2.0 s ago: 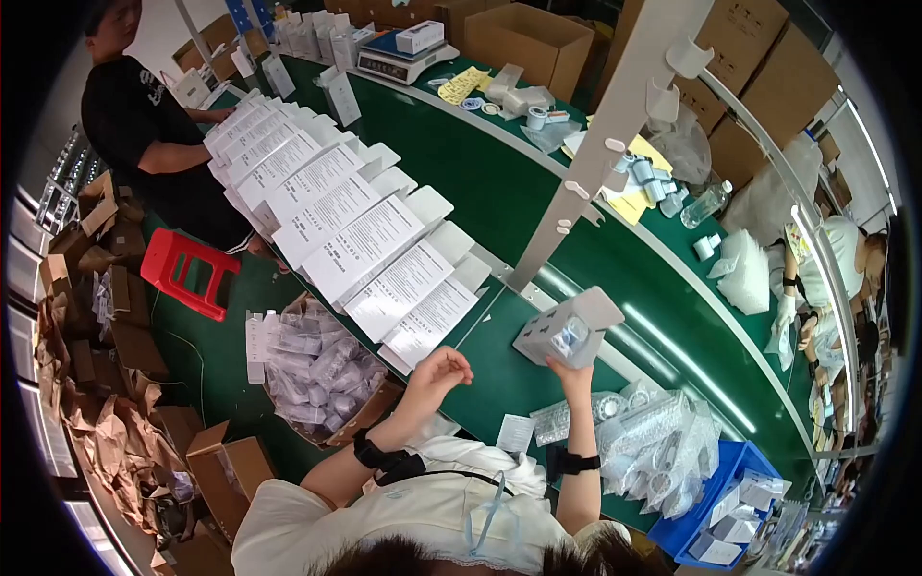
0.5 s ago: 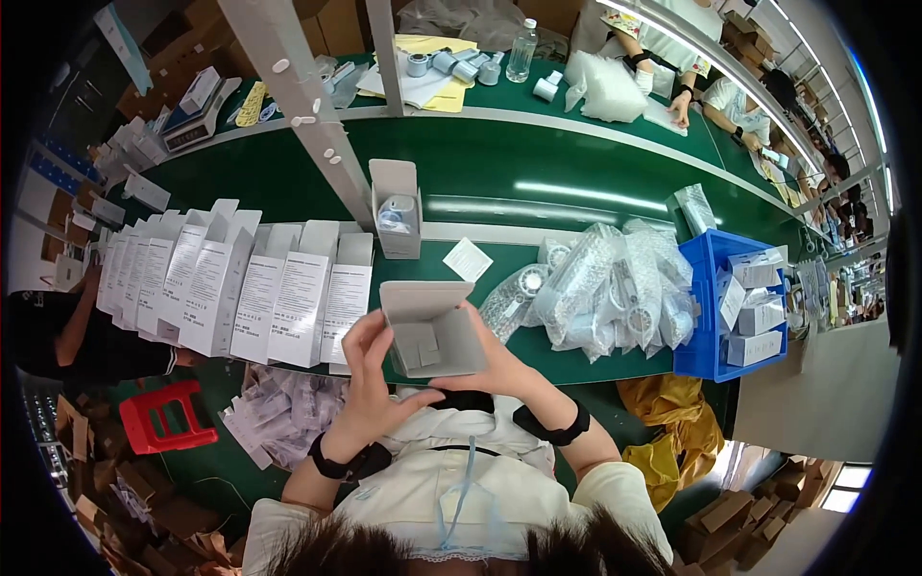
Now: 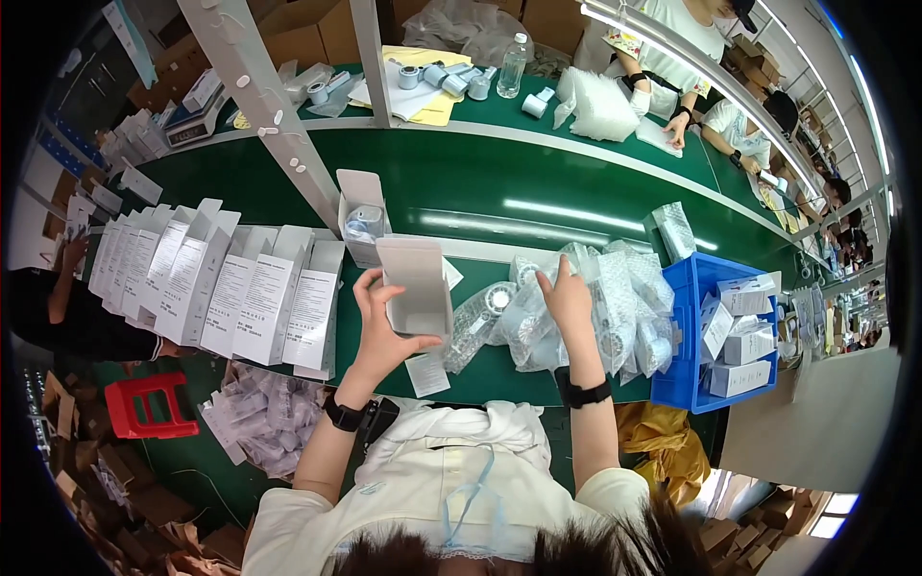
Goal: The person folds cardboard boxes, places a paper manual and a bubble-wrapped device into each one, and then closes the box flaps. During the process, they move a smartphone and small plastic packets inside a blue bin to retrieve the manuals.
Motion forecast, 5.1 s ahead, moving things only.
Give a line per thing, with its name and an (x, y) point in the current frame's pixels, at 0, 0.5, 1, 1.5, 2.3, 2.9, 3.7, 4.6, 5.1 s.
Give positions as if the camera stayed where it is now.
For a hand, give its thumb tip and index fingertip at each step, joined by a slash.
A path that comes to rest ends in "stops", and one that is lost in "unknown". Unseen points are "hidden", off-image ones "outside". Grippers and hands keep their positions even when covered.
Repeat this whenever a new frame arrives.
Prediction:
white product box: (416, 292) (420, 290) (435, 288) (414, 278) (421, 293) (428, 289) stops
bubble-wrapped handheld fan: (545, 305) (531, 297) (488, 278) (440, 287) (434, 297) (439, 289) stops
bubble-wrapped handheld fan: (475, 324) (475, 324) (475, 324) (475, 324) (475, 324) (486, 311) (510, 326) (516, 321) (527, 303)
bubble-wrapped handheld fan: hidden hidden hidden (633, 306) (620, 305) (667, 310) hidden hidden hidden
bubble-wrapped handheld fan: (673, 232) (673, 232) (673, 232) (673, 232) (673, 232) (673, 232) (568, 209) (670, 286) (651, 290)
left hand: (437, 339)/(398, 286) (428, 327)/(405, 283) (449, 325)/(414, 289) (441, 325)/(403, 293) (421, 320)/(382, 291) (494, 325)/(490, 292) (525, 343)/(499, 307) (516, 329)/(505, 288) (528, 308)/(509, 281)
right hand: (546, 285)/(565, 257) (527, 285)/(559, 256) (527, 267)/(565, 247) (436, 316)/(437, 288) (589, 349)/(624, 319) (661, 343)/(660, 326) (554, 227)/(563, 193) (640, 300)/(660, 276) (617, 306)/(627, 280)

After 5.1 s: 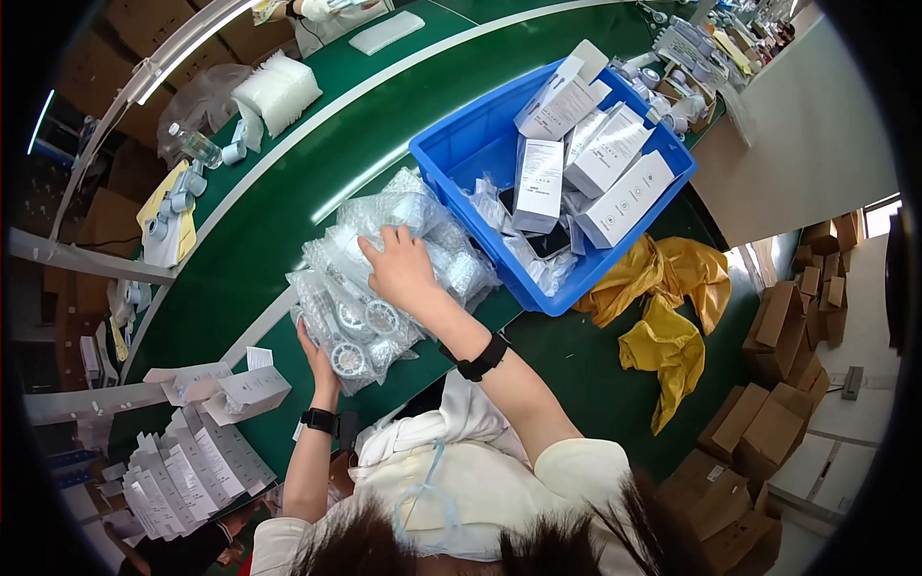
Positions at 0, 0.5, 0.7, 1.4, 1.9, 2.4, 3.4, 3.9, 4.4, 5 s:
white product box: (539, 183) (539, 183) (539, 183) (531, 163) (484, 158) (272, 316) (243, 359) (239, 366) (243, 363) (256, 339)
bubble-wrapped handheld fan: hidden hidden hidden hidden hidden hidden (279, 174) (279, 174) (383, 136) (235, 196)
left hand: (328, 331)/(307, 317) (311, 345)/(287, 324) (272, 316)/(247, 291) (542, 195)/(515, 150) (501, 249)/(448, 163) (266, 394)/(229, 425) (267, 395)/(228, 393) (270, 386)/(220, 376) (271, 391)/(234, 365) (285, 370)/(245, 346)
right hand: (379, 271)/(367, 239) (370, 286)/(353, 242) (401, 284)/(391, 242) (629, 178)/(648, 152) (501, 203)/(510, 152) (302, 363)/(295, 330) (272, 385)/(246, 340) (293, 306)/(266, 285) (391, 149)/(392, 117) (247, 169)/(266, 118)

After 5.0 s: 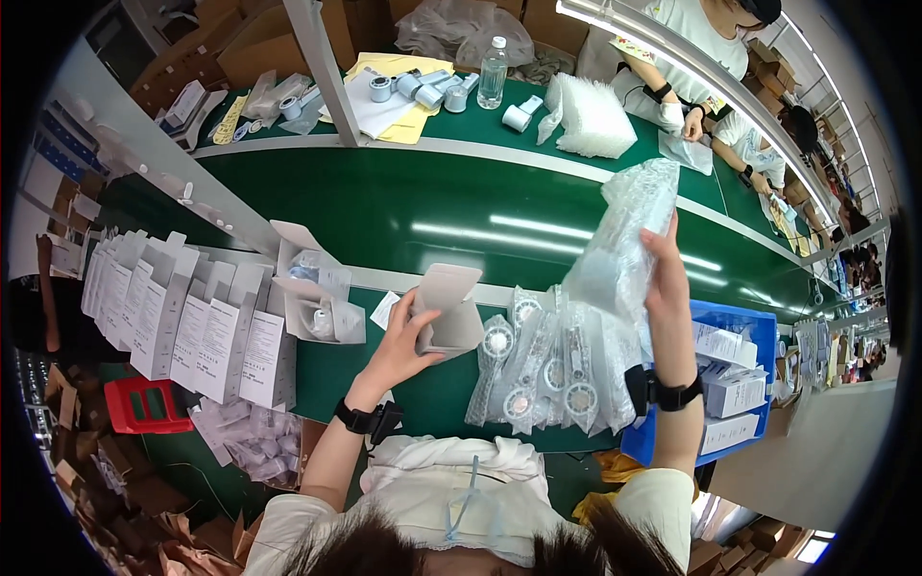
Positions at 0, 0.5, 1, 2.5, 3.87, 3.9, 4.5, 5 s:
white product box: (448, 315) (442, 322) (393, 312) (414, 311) stops
bunch of white product boxes: (729, 372) (729, 372) (729, 372) (734, 360) (442, 421) (425, 414) (333, 367) (341, 383)
white product box: (729, 432) (729, 432) (729, 432) (723, 400) (572, 432) (554, 432) (405, 402) (400, 424)
bubble-wrapped handheld fan: (624, 242) (483, 326) (395, 318) hidden hidden hidden (408, 304) (408, 304)
left hand: (440, 359)/(434, 313) (452, 364)/(420, 336) (399, 338)/(363, 311) (706, 350)/(708, 314) (431, 490)/(354, 493) (411, 484)/(335, 485) (336, 400)/(284, 388) (313, 426)/(283, 414)
right hand: (644, 233)/(658, 195) (458, 321)/(523, 307) (574, 400)/(582, 383) (738, 400)/(732, 393) (538, 473)/(523, 418) (513, 470)/(500, 415) (405, 432)/(416, 359) (408, 443)/(426, 377)

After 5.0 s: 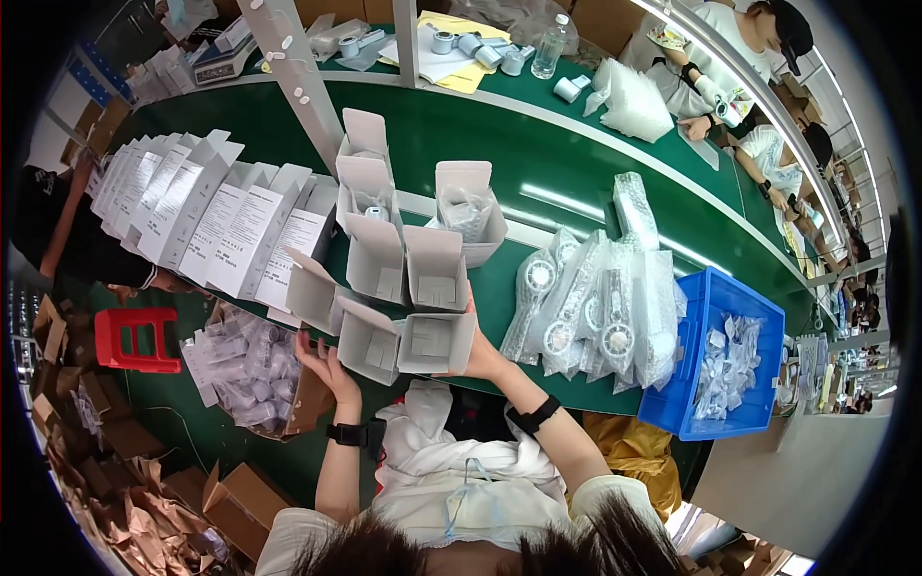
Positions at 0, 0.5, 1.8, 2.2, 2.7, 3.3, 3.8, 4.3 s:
bunch of white product boxes: (377, 292) (371, 290) (386, 276) stops
black smartphone: (695, 374) (695, 374) (695, 374) (695, 374) (676, 370) (684, 366) (741, 387) (710, 346)
bubble-wrapped handheld fan: (530, 300) (530, 300) (533, 284) (532, 278) hidden hidden (540, 289) (540, 289)
bubble-wrapped handheld fan: (634, 210) (634, 210) (669, 337) (662, 338) (692, 340) stops
left hand: (330, 347)/(297, 333) (335, 333)/(344, 314) (542, 291)/(520, 263) (540, 283)/(525, 263) (634, 272)/(635, 244) (673, 341)/(685, 324) (670, 401)/(678, 367) (678, 386)/(679, 351)
right hand: (434, 375)/(472, 294) (474, 366)/(493, 293) (677, 336)/(708, 299) (661, 335)/(692, 309) (686, 369)/(698, 354) (695, 353)/(700, 337) (753, 380)/(764, 358) (711, 361)/(708, 348)

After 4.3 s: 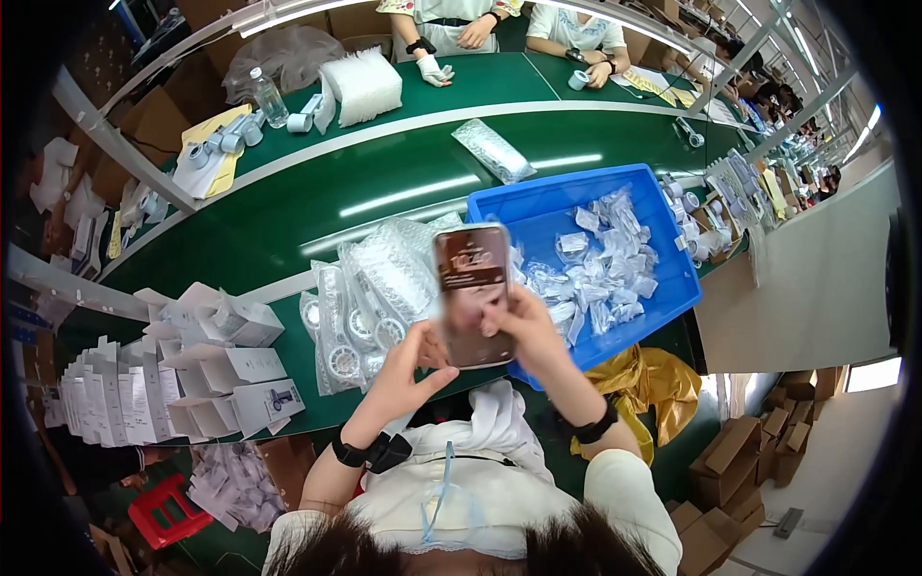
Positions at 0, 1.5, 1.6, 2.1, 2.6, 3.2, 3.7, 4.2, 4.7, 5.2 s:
white product box: (268, 405) (268, 405) (268, 405) (268, 405) (268, 405) (256, 405) (305, 359) (296, 307) (306, 285) (287, 284)
black smartphone: (474, 295) (525, 236) stops
bubble-wrapped handheld fan: (493, 151) (493, 151) (493, 151) (493, 151) (493, 151) (493, 151) (493, 151) (359, 198) (380, 152) (276, 302)
left hand: (444, 362)/(433, 323) (425, 363)/(419, 343) (407, 370)/(399, 351) (327, 351)/(310, 340) (276, 404)/(257, 398) (227, 411)/(220, 403) (266, 401)/(229, 331) (300, 342)/(243, 301) (308, 316)/(259, 293) (323, 323)/(255, 307)
right hand: (488, 309)/(482, 295) (580, 278)/(588, 242) (571, 299)/(578, 254) (556, 288)/(570, 237) (558, 233)/(555, 218) (274, 415)/(236, 366) (298, 365)/(261, 244) (338, 195)/(343, 162) (337, 115)/(342, 109) (290, 313)/(282, 271)

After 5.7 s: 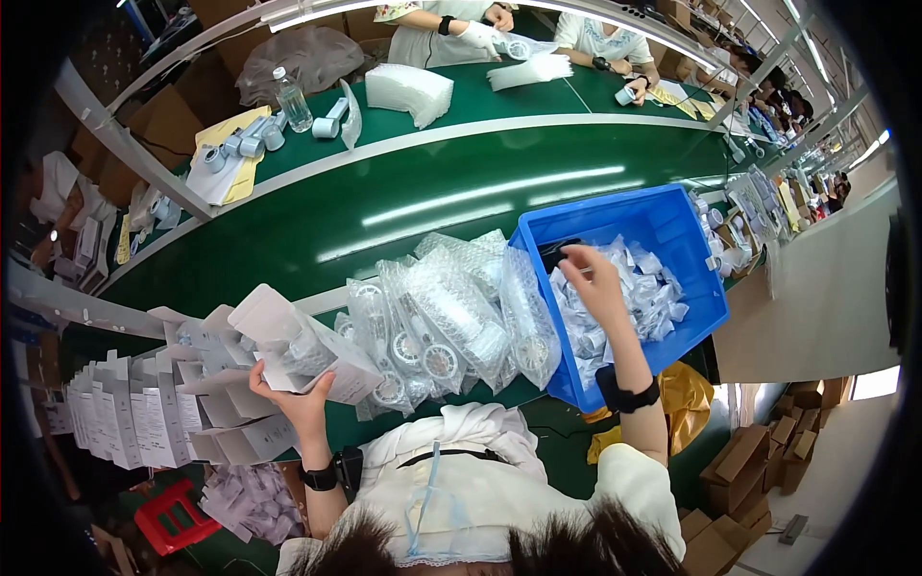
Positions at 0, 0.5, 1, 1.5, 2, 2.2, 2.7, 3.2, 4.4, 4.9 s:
bubble-wrapped handheld fan: (529, 317) (535, 309) (673, 224) (641, 249) stops
bubble-wrapped handheld fan: (300, 353) (304, 352) (291, 358) (299, 353) (288, 360) (283, 362) (296, 363) (298, 352) (310, 355) (299, 362)
bubble-wrapped handheld fan: (461, 314) (461, 314) (461, 314) (521, 293) (593, 297) (678, 224) (663, 242) stops
bubble-wrapped handheld fan: (458, 255) (458, 255) (458, 255) (458, 255) (458, 255) (458, 255) (425, 239) (454, 216) (439, 281) (531, 238)
left hand: (325, 372)/(258, 359) (334, 373)/(264, 354) (333, 369)/(261, 356) (337, 366)/(266, 351) (327, 372)/(257, 358) (327, 369)/(258, 356) (336, 370)/(263, 357) (341, 361)/(269, 343) (335, 370)/(267, 350) (332, 372)/(262, 356)
right hand: (561, 269)/(563, 254) (450, 332)/(467, 277) (665, 241)/(680, 216) (496, 340)/(507, 297) (600, 304)/(596, 250) (677, 250)/(678, 211) (447, 261)/(436, 232) (456, 243)/(455, 227) (419, 274)/(445, 256) (526, 267)/(539, 197)

